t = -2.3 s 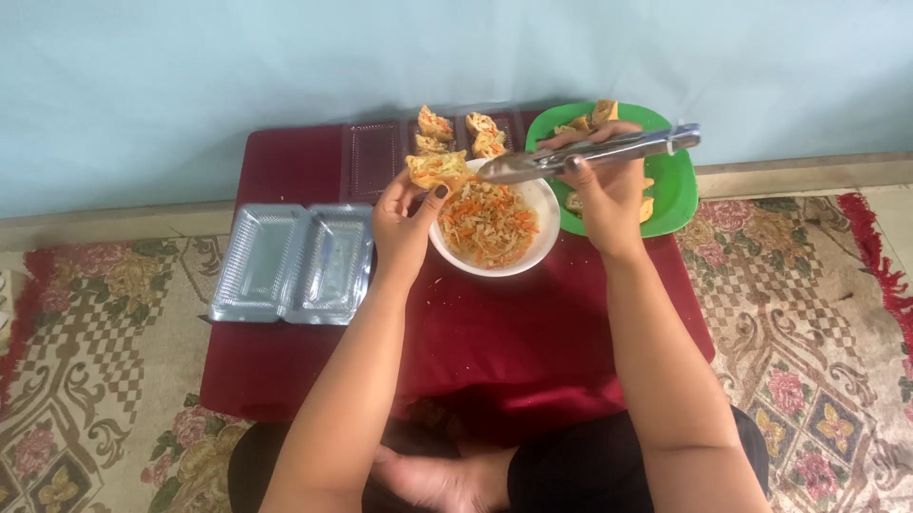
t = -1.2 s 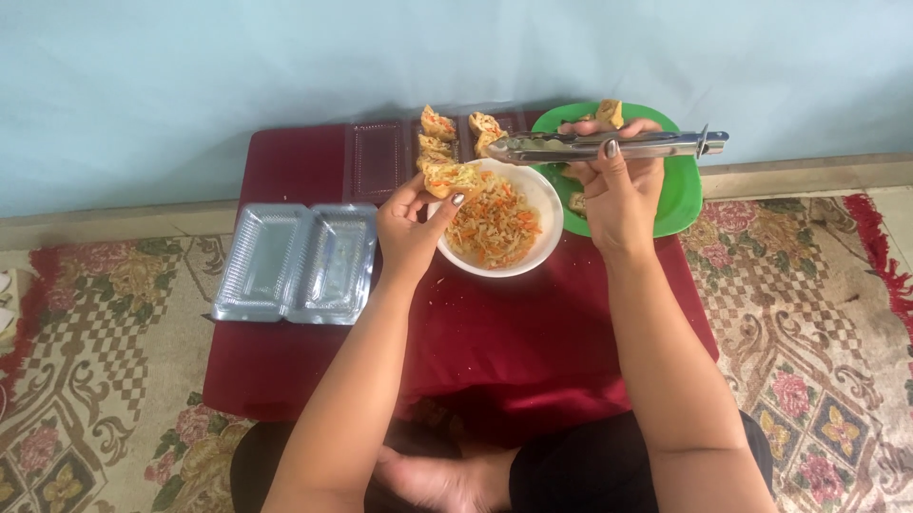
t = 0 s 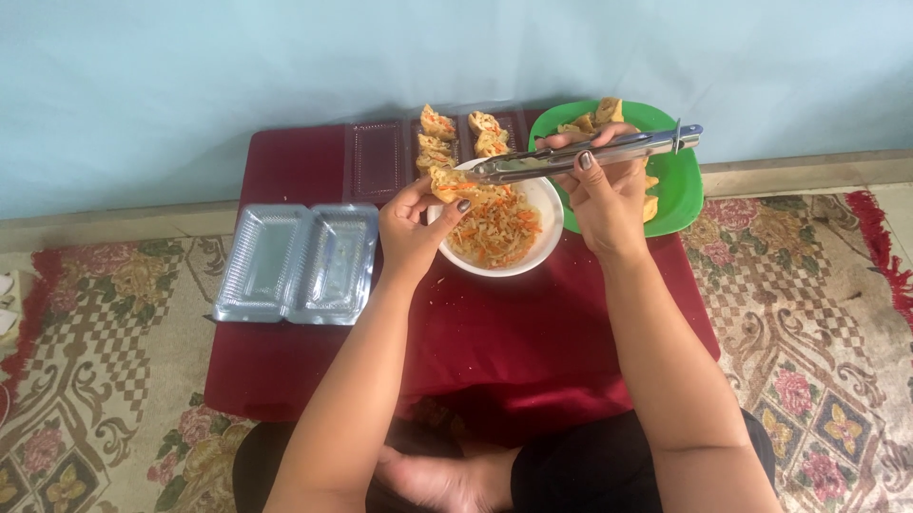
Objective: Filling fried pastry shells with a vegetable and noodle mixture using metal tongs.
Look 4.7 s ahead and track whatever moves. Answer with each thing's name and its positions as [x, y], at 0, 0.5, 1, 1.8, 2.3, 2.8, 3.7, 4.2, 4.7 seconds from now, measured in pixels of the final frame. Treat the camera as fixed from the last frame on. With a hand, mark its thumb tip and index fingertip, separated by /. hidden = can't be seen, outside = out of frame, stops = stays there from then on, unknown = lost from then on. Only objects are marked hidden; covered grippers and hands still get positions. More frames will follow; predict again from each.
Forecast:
right hand: [587, 150]/[604, 142] [594, 150]/[611, 142] [579, 157]/[599, 147] [588, 155]/[605, 147] [562, 170]/[585, 158] [567, 167]/[588, 155] [585, 154]/[603, 144] [577, 158]/[596, 147] [575, 154]/[592, 146]

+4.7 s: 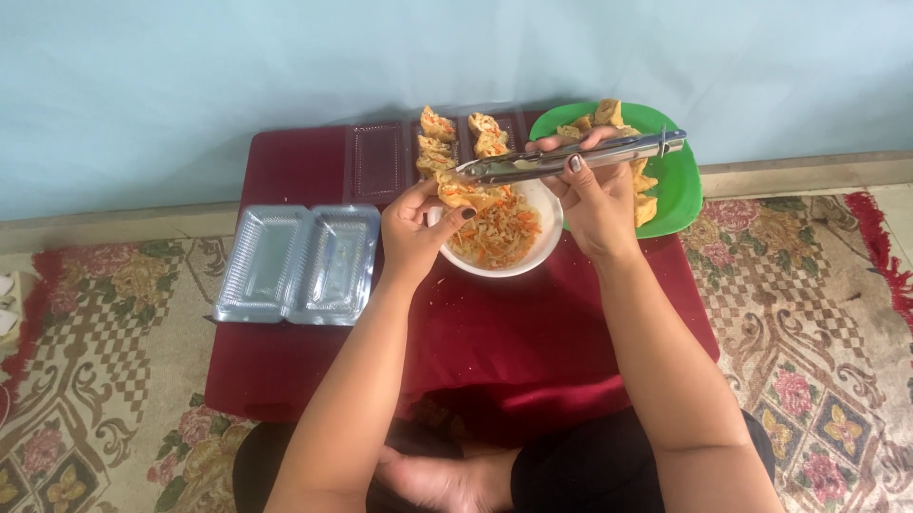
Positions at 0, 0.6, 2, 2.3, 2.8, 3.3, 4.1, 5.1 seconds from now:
metal tongs: [572, 157] [586, 154] [577, 169] [591, 161] [583, 170] [584, 163] [577, 162] [573, 164]
fried pastry shell: [465, 191] [427, 169] [466, 192] [466, 191] [468, 193] stops
left hand: [474, 213]/[451, 178] [438, 188]/[413, 163] [471, 212]/[447, 187] [473, 209]/[449, 181] [476, 211]/[455, 187] [474, 213]/[456, 189] stops
right hand: [574, 155]/[591, 147] [571, 149]/[595, 139] [558, 172]/[581, 156] [584, 163]/[603, 149] [565, 171]/[588, 160] [579, 165]/[594, 154] [567, 159]/[583, 150] [584, 152]/[592, 145]

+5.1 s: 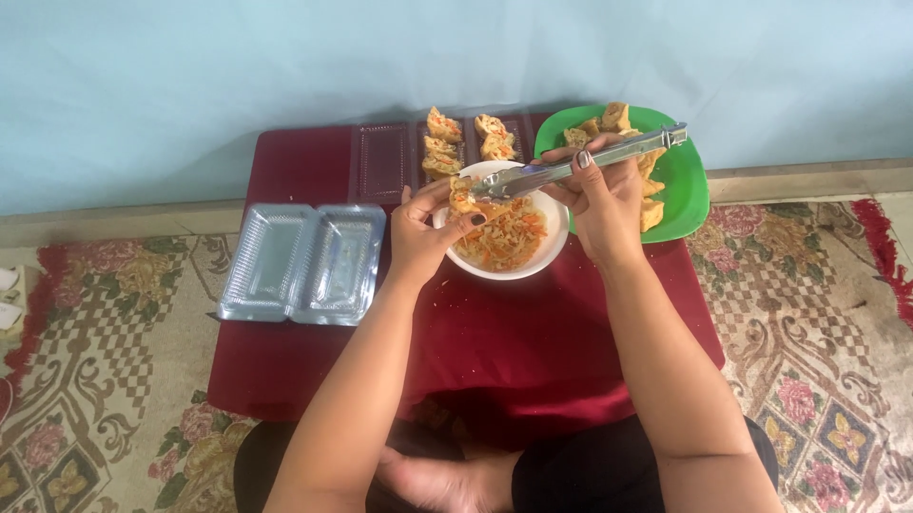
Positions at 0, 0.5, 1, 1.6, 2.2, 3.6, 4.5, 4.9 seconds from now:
metal tongs: [578, 164] [581, 162] [583, 162] [591, 160] [613, 151] [578, 170] [592, 163] [595, 161]
fried pastry shell: [475, 198] [478, 199] [480, 199] [482, 199] [444, 175] [448, 179] [472, 193] [475, 194]
left hand: [484, 216]/[465, 192] [483, 217]/[464, 191] [486, 219]/[469, 193] [486, 219]/[466, 192] [458, 196]/[431, 166] [462, 202]/[434, 170] [476, 211]/[454, 186] [477, 211]/[457, 187]
right hand: [589, 153]/[598, 146] [596, 151]/[603, 146] [598, 150]/[607, 145] [606, 152]/[617, 148] [604, 146]/[625, 137] [553, 171]/[577, 159] [594, 155]/[612, 146] [598, 157]/[615, 143]

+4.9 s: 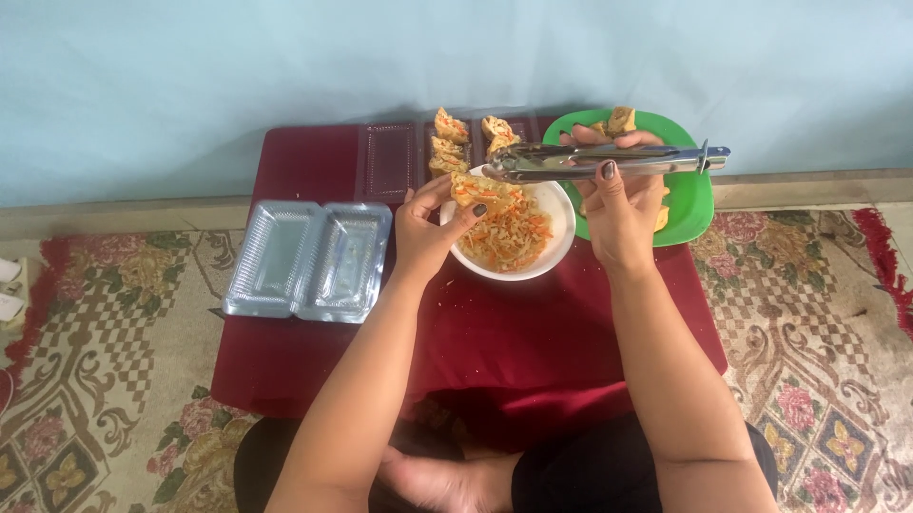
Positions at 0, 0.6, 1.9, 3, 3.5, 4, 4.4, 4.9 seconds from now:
metal tongs: [606, 161] [598, 166] [569, 179] [570, 177] [612, 158] [593, 166] [580, 171] [590, 169]
fried pastry shell: [484, 192] [482, 194] [452, 175] [466, 180] [476, 185] [487, 197] stops
left hand: [485, 209]/[465, 185] [487, 211]/[468, 188] [462, 194]/[435, 166] [473, 197]/[451, 170] [477, 204]/[457, 180] [488, 212]/[469, 188] stops
right hand: [610, 157]/[627, 143] [601, 157]/[614, 147] [538, 183]/[565, 173] [540, 182]/[564, 172] [619, 152]/[634, 146] [598, 161]/[615, 149] [580, 169]/[599, 157] [593, 168]/[610, 161]

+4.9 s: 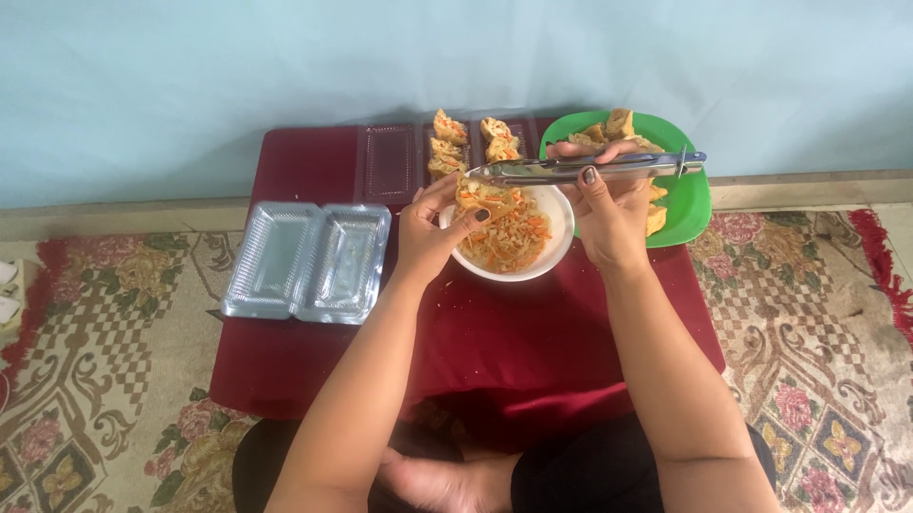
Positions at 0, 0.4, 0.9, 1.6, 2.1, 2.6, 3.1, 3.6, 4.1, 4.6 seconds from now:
metal tongs: [586, 168] [581, 173] [577, 174] [604, 159] [562, 183] [552, 191] [604, 164] [607, 164] [612, 162] [587, 167]
fried pastry shell: [488, 198] [485, 200] [483, 202] [467, 184] [443, 172] [449, 174] [459, 177] [478, 191] [483, 194] [484, 198]
left hand: [486, 216]/[467, 186] [491, 216]/[468, 185] [491, 217]/[470, 190] [472, 204]/[455, 179] [453, 189]/[428, 165] [458, 191]/[433, 164] [466, 198]/[442, 168] [481, 211]/[458, 185] [485, 214]/[464, 189] [486, 218]/[463, 195]
right hand: [589, 167]/[606, 160] [577, 170]/[597, 164] [573, 173]/[592, 165] [615, 153]/[627, 148] [533, 190]/[556, 178] [521, 203]/[546, 188] [598, 155]/[616, 153] [603, 161]/[622, 155] [611, 160]/[632, 150] [584, 164]/[603, 151]

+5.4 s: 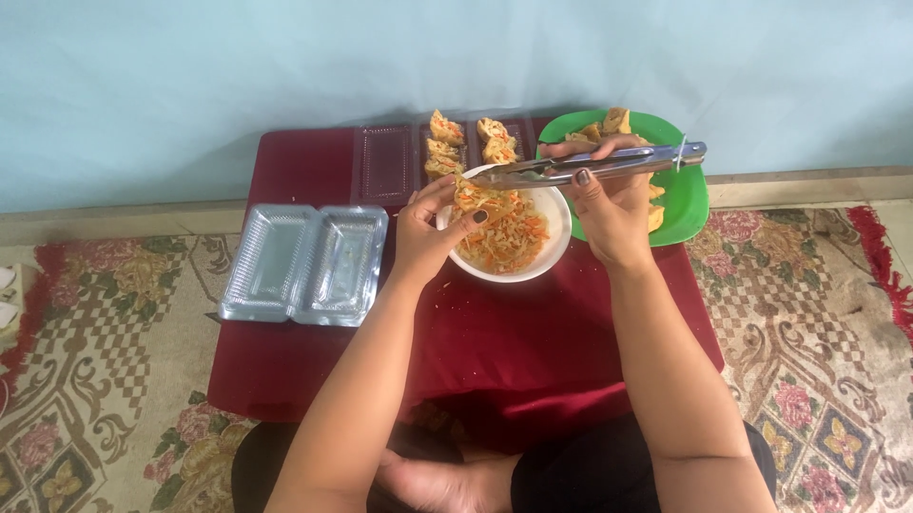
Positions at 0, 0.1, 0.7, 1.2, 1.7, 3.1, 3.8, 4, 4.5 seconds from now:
right hand: [582, 164]/[603, 154] [597, 163]/[617, 151] [593, 166]/[612, 154] [612, 155]/[628, 147] [583, 163]/[602, 151] [572, 171]/[593, 163] [596, 156]/[615, 152] [586, 163]/[605, 157] [574, 173]/[596, 163]

